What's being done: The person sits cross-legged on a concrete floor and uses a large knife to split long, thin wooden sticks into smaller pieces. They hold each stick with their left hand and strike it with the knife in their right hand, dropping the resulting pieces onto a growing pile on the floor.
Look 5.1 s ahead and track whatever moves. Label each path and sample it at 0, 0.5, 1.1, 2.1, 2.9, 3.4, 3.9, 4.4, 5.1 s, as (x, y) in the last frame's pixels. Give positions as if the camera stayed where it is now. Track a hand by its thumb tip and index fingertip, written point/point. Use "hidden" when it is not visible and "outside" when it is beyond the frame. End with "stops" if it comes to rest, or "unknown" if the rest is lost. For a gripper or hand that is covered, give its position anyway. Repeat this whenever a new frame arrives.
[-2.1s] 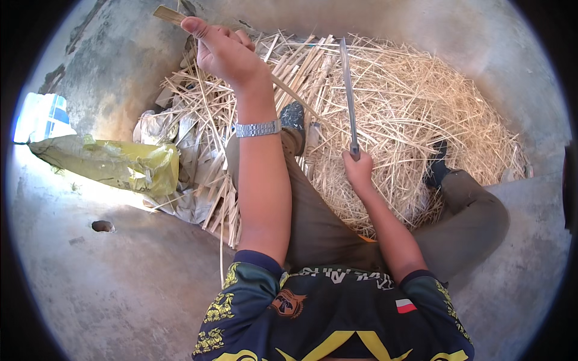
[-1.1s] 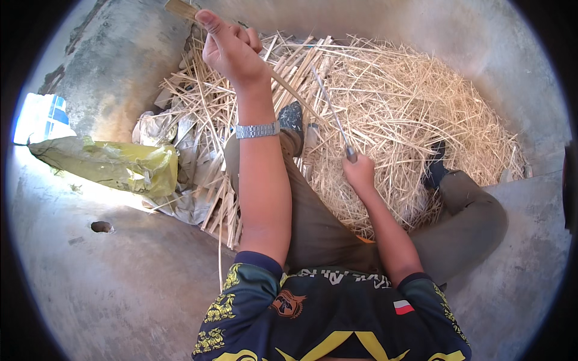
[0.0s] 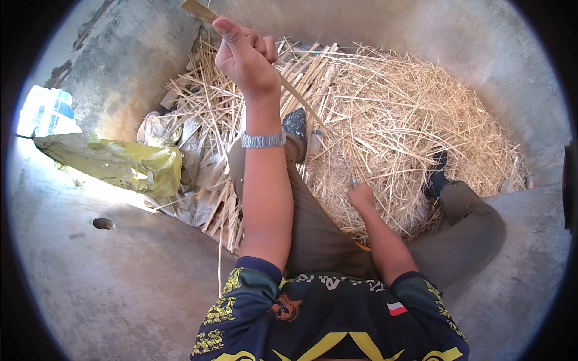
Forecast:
large steel knife: (349, 171) (338, 123) (345, 168) (336, 144) (364, 161) (363, 162) (362, 165) (362, 163) (341, 119)
long thin bamboo stick: (283, 80) (284, 86) (284, 82) (221, 137) (215, 171) (269, 96) (275, 85) (312, 81) (319, 95)
left hand: (212, 25)/(245, 53) (215, 19)/(241, 46) (217, 24)/(252, 42) (51, 244)/(96, 208) (73, 300)/(98, 278) (149, 65)/(212, 62) (165, 63)/(224, 61) (270, 21)/(296, 43) (284, 27)/(305, 51)
right hand: (352, 189)/(357, 193) (340, 162)/(342, 165) (346, 189)/(346, 194) (331, 171)/(333, 177) (358, 185)/(360, 187) (356, 186)/(358, 188) (357, 187)/(359, 188) (356, 186)/(358, 188) (335, 157)/(340, 169)

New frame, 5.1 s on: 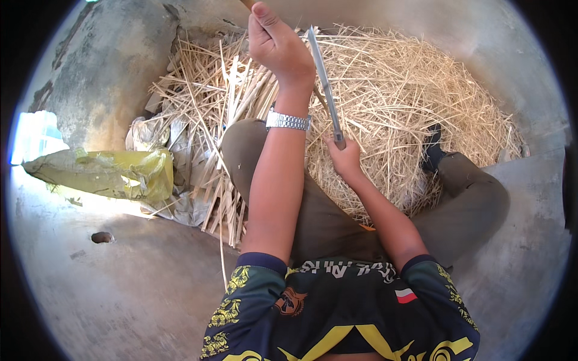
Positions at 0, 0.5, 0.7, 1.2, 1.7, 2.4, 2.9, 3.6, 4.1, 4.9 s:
large steel knife: (329, 99) (354, 80) (330, 133) (338, 137) (337, 139) (344, 113) (339, 128) (348, 96) (346, 126) (350, 159)
long thin bamboo stick: (304, 74) (292, 75) (285, 70) (293, 71) (294, 67) (296, 69) (304, 64) stops
left hand: (261, 8)/(285, 31) (224, 21)/(253, 36) (239, 18)/(263, 38) (240, 18)/(267, 37) (245, 17)/(261, 30) (242, 20)/(263, 32) (256, 13)/(274, 27) (259, 10)/(278, 25) (256, 12)/(274, 27) (253, 10)/(270, 28)
right hand: (327, 139)/(334, 150) (332, 125)/(338, 136) (334, 169)/(339, 178) (343, 169)/(346, 176) (339, 169)/(343, 177) (346, 155)/(349, 163) (346, 163)/(350, 170) (344, 147)/(350, 159) (348, 160)/(351, 167) (350, 177)/(352, 184)

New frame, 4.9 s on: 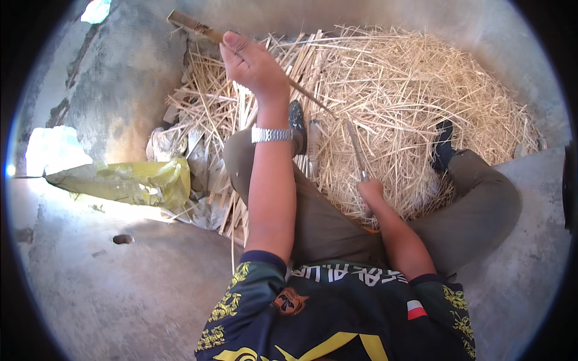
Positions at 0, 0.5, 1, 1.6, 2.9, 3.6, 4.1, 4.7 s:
large steel knife: (359, 162) (343, 121) (343, 150) (340, 145) (359, 155) stops
long thin bamboo stick: (285, 78) (270, 66) (286, 76) (283, 81) (287, 74) (268, 76) (418, 35) (392, 130)
left hand: (226, 36)/(248, 49) (195, 41)/(225, 29) (225, 32)/(248, 39) (228, 38)/(251, 45) (248, 30)/(265, 36) unknown
right hand: (359, 180)/(361, 187) (347, 164)/(352, 172) (343, 178)/(348, 182) (344, 173)/(348, 178) (360, 178)/(363, 181) (337, 156)/(344, 128) (364, 127)/(357, 145) (395, 128)/(386, 126)

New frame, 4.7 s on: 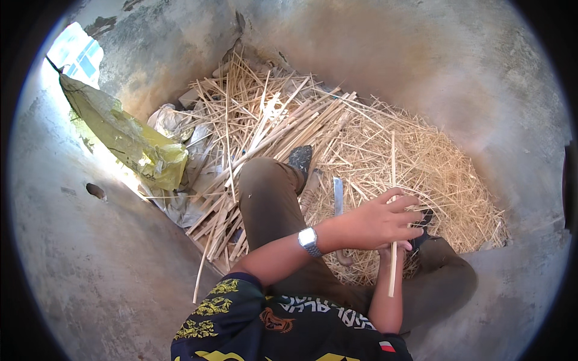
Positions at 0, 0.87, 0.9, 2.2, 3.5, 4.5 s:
large steel knife: (339, 206) (339, 213) (339, 211) (419, 178) (377, 145) (341, 177)
long thin bamboo stick: (394, 203) (336, 164) (332, 163) (376, 128) (371, 153) (384, 149)
left hand: (406, 248)/(426, 233) (307, 173)/(345, 134) (299, 169)/(340, 133) (396, 98)/(391, 92) (391, 108)/(403, 106) (372, 65)/(375, 86)
right hand: (392, 203)/(384, 198) (337, 237)/(346, 232) (336, 235)/(345, 231) (404, 214)/(405, 212) (360, 179)/(368, 188) (342, 218)/(341, 221)

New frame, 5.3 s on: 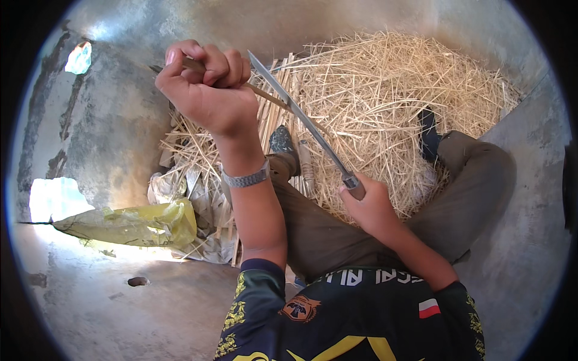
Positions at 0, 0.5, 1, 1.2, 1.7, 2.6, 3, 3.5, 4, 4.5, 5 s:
large steel knife: (322, 143) (342, 149) (335, 150) (329, 157) (326, 158) (351, 146) (337, 156) (347, 150) (316, 139) (302, 130) (346, 160)
long thin bamboo stick: (266, 96) (259, 108) (247, 114) (247, 109) (242, 111) (251, 125) (259, 108) (263, 116) (255, 113) (246, 116) (244, 111)
left hand: (171, 54)/(199, 57) (158, 65)/(204, 78) (139, 87)/(190, 93) (151, 79)/(193, 95) (158, 75)/(193, 94) (161, 74)/(155, 80) (164, 73)/(162, 72) (172, 70)/(167, 68) (168, 75)/(167, 76) (157, 84)/(148, 86) (150, 86)/(140, 87)
right hand: (343, 188)/(349, 194) (359, 200)/(362, 203) (359, 208)/(361, 207) (354, 203)/(357, 201) (357, 207)/(363, 208) (368, 207)/(372, 210) (365, 211)/(371, 214) (380, 200)/(384, 199) (346, 186)/(350, 185) (324, 166)/(328, 168) (353, 184)/(359, 187)

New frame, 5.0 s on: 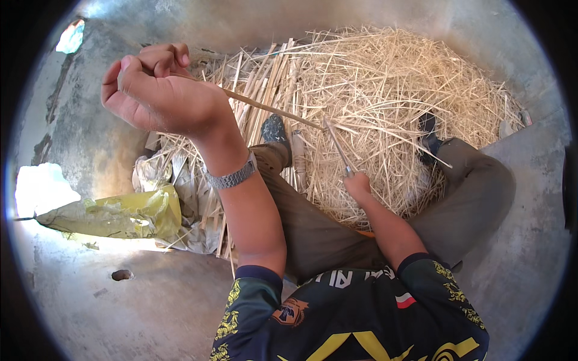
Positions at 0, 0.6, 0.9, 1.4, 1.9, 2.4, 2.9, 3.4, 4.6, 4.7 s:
large steel knife: (341, 154) (304, 135) (360, 108) (317, 146) (332, 157) (329, 158) (329, 156) (318, 139) (342, 156) (334, 150)
long thin bamboo stick: (246, 100) (242, 102) (244, 107) (240, 111) (233, 112) (234, 115) (234, 115) hidden (242, 108) (241, 104)
left hand: (132, 64)/(121, 65) (143, 64)/(134, 53) (145, 66)/(137, 59) (141, 70)/(140, 65) (145, 64)/(149, 46) (138, 69)/(141, 56) (137, 70)/(128, 67) (146, 64)/(139, 64) (135, 75)/(122, 74) (137, 72)/(124, 71)
right hand: (346, 180)/(352, 183) (325, 174)/(331, 179) (342, 177)/(343, 182) (341, 196)/(345, 203) (354, 212)/(359, 214) (358, 207)/(366, 211) (355, 209)/(360, 209) (337, 174)/(341, 176) (351, 172)/(353, 174) (341, 171)/(344, 171)

